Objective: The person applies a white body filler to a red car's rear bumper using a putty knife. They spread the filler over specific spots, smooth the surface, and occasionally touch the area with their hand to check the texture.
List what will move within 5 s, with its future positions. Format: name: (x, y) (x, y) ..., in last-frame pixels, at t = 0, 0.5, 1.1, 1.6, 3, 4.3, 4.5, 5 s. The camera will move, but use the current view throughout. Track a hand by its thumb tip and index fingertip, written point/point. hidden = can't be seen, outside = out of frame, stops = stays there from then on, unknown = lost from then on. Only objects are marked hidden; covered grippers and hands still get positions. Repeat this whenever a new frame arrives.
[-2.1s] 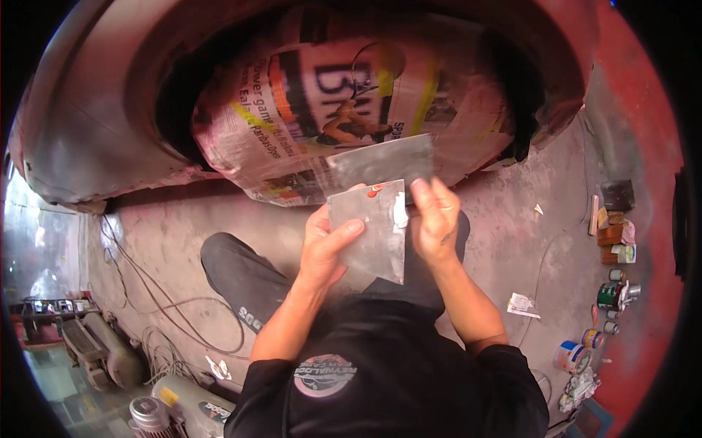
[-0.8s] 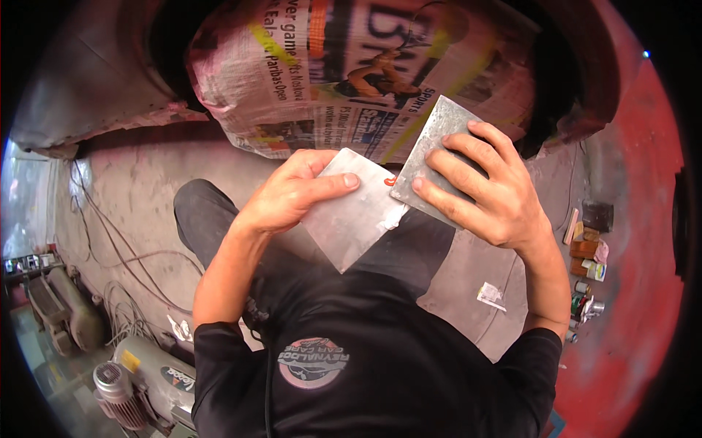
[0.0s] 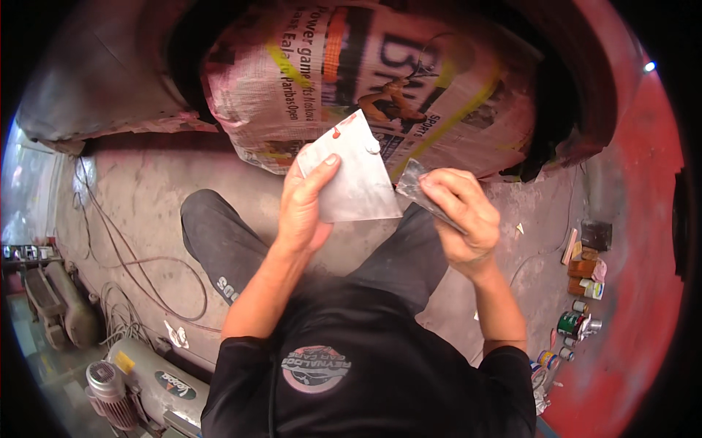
metal mixing plate with filler and red hardener: (351, 173) (342, 180) (339, 192) (334, 187) (313, 180) (339, 192) (341, 199) (334, 195)
gray metal putty spreader: (422, 188) (426, 181) (418, 174) (402, 195) (385, 206) (381, 205) (391, 208) (378, 211)
left hand: (334, 156)/(338, 141) (321, 167)/(328, 148) (333, 174)/(340, 162) (324, 172)/(327, 160) (305, 175)/(303, 157) (328, 185)/(333, 172) (330, 192)/(334, 175) (323, 180)/(332, 173)
right hand: (435, 211)/(425, 185) (433, 210)/(421, 187) (422, 212)/(405, 188) (402, 228)/(383, 205) (394, 235)/(365, 214) (397, 228)/(374, 213) (404, 229)/(376, 211) (389, 231)/(366, 215)

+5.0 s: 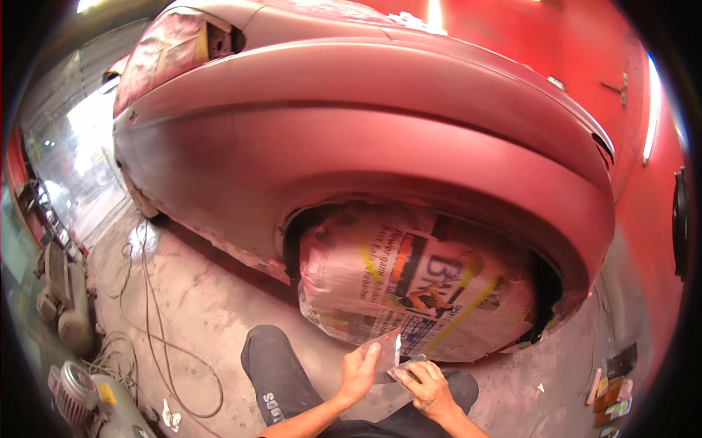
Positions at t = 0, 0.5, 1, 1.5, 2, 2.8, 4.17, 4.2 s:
metal mixing plate with filler and red hardener: (381, 355) (378, 356) (372, 347) (378, 352) (373, 347) (378, 353) (371, 346) (369, 343)
gray metal putty spreader: (410, 370) (416, 366) (402, 367) (416, 365) (405, 366) (410, 354) (413, 370) (413, 370)
left hand: (376, 343)/(382, 340) (372, 348)/(378, 340) (364, 337)/(371, 331) (371, 344)/(375, 334) (364, 335)/(371, 332) (370, 344)/(376, 337) (358, 340)/(366, 335) (354, 337)/(362, 331)
right hand: (416, 386)/(401, 372) (419, 382)/(404, 367) (408, 381)/(393, 368) (419, 383)/(406, 365) (410, 384)/(394, 369) (415, 376)/(400, 356) (412, 390)/(397, 374) (415, 389)/(400, 374)

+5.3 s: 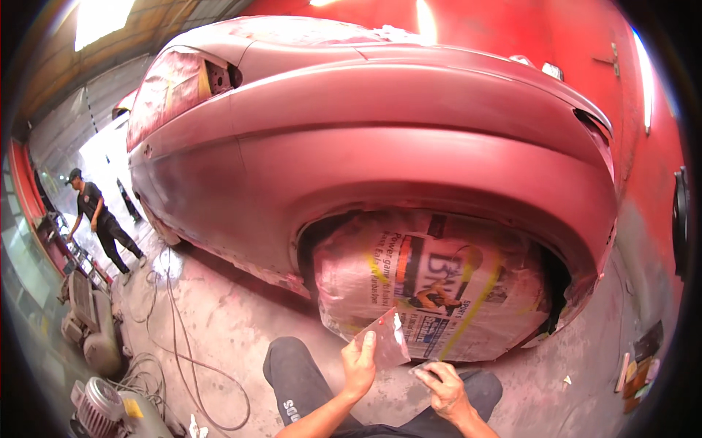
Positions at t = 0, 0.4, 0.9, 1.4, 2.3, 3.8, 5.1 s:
metal mixing plate with filler and red hardener: (384, 339) (391, 357) (388, 357) (392, 362) (399, 352) (411, 350) (411, 348)
gray metal putty spreader: (424, 369) (429, 369) (417, 371) (427, 371) (430, 372) (455, 358) (458, 353)
left hand: (373, 336)/(382, 332) (384, 350)/(390, 340) (379, 350)/(385, 345) (385, 355)/(389, 343) (394, 345)/(398, 336) (402, 341)/(406, 337) (399, 335)/(406, 332)
right hand: (431, 387)/(419, 374) (434, 385)/(421, 369) (421, 390)/(408, 376) (428, 393)/(414, 373) (431, 391)/(424, 372) (447, 382)/(445, 359) (453, 372)/(448, 355)

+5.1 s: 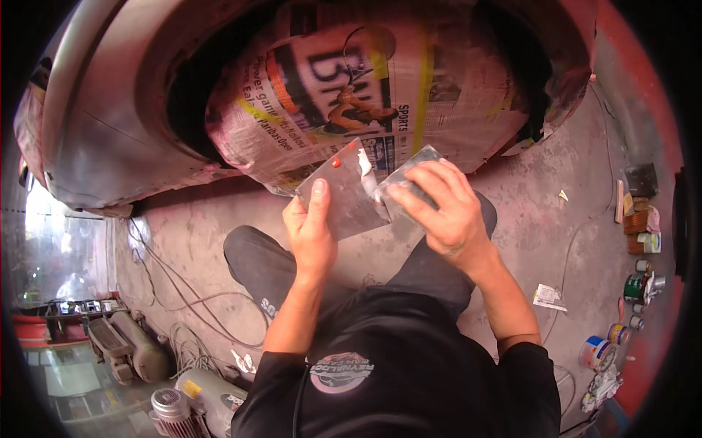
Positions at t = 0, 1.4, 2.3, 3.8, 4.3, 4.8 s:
gray metal putty spreader: (415, 183) (392, 211) (389, 206) (407, 198) (393, 190) (391, 204)
left hand: (320, 183)/(331, 174) (308, 195)/(324, 186) (315, 189)/(333, 188) (340, 185)/(345, 169) (325, 187)/(332, 175) (332, 185)/(339, 172)
right hand: (418, 212)/(399, 189) (410, 238)/(380, 222) (405, 233)/(375, 215) (421, 225)/(391, 206) (404, 218)/(378, 201) (409, 228)/(376, 214)

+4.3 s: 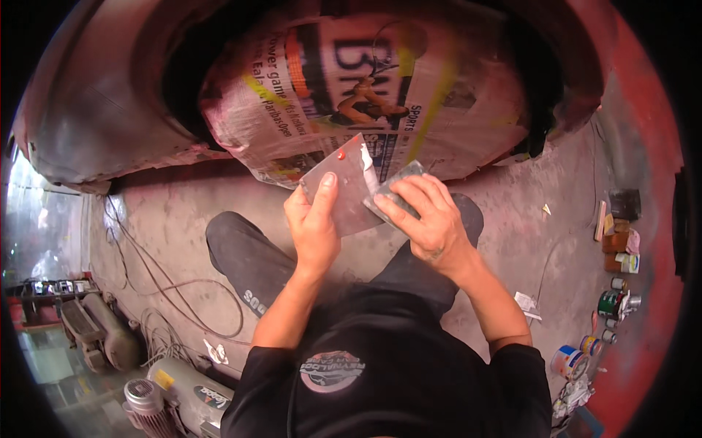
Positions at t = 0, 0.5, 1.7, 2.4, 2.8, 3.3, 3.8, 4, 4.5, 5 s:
metal mixing plate with filler and red hardener: (344, 188) (351, 193) (339, 187) (345, 193) (325, 177) (345, 194) (329, 172) (354, 190) (352, 190) (362, 195)
gray metal putty spreader: (398, 192) (396, 205) (418, 220) (400, 184) (402, 199) (415, 186) (403, 205) (398, 207) (403, 189) (405, 207)
left hand: (329, 181)/(336, 169) (335, 180)/(342, 166) (317, 172)/(326, 153) (332, 186)/(339, 186) (318, 175)/(323, 162) (337, 188)/(345, 174) (303, 173)/(317, 164) (338, 181)/(343, 166) (332, 180)/(342, 170) (348, 183)/(352, 168)
right hand: (406, 221)/(383, 201) (410, 231)/(383, 215) (432, 229)/(418, 201) (409, 221)/(386, 197) (414, 226)/(393, 210) (424, 218)/(404, 194) (424, 233)/(400, 214) (414, 234)/(387, 216) (415, 215)/(392, 195) (421, 231)/(398, 217)

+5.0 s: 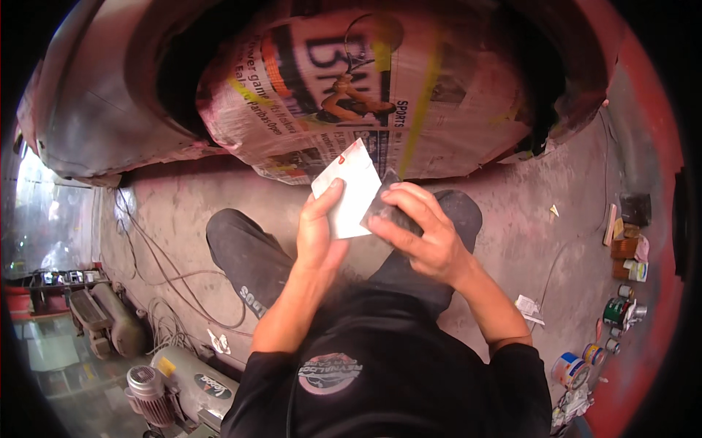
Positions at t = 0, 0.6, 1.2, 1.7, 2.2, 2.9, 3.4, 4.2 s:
metal mixing plate with filler and red hardener: (349, 192) (339, 192) (330, 185) (288, 165) (292, 175) (288, 183) (276, 177) (268, 163)
gray metal putty spreader: (389, 206) (391, 205) (404, 196) (352, 200) (344, 141) outside (276, 1) (321, 176)
left hand: (333, 180)/(340, 165) (315, 186)/(325, 176) (314, 185)/(322, 170) (270, 162)/(283, 152) (271, 166)/(283, 142) (269, 172)/(283, 151) (256, 165)/(266, 146) (249, 160)/(263, 149)
right hand: (407, 230)/(379, 216) (405, 232)/(378, 214) (409, 230)/(385, 201) (368, 232)/(341, 204) (383, 198)/(378, 132) (372, 8)/outside (327, 25)/outside (340, 210)/(304, 188)

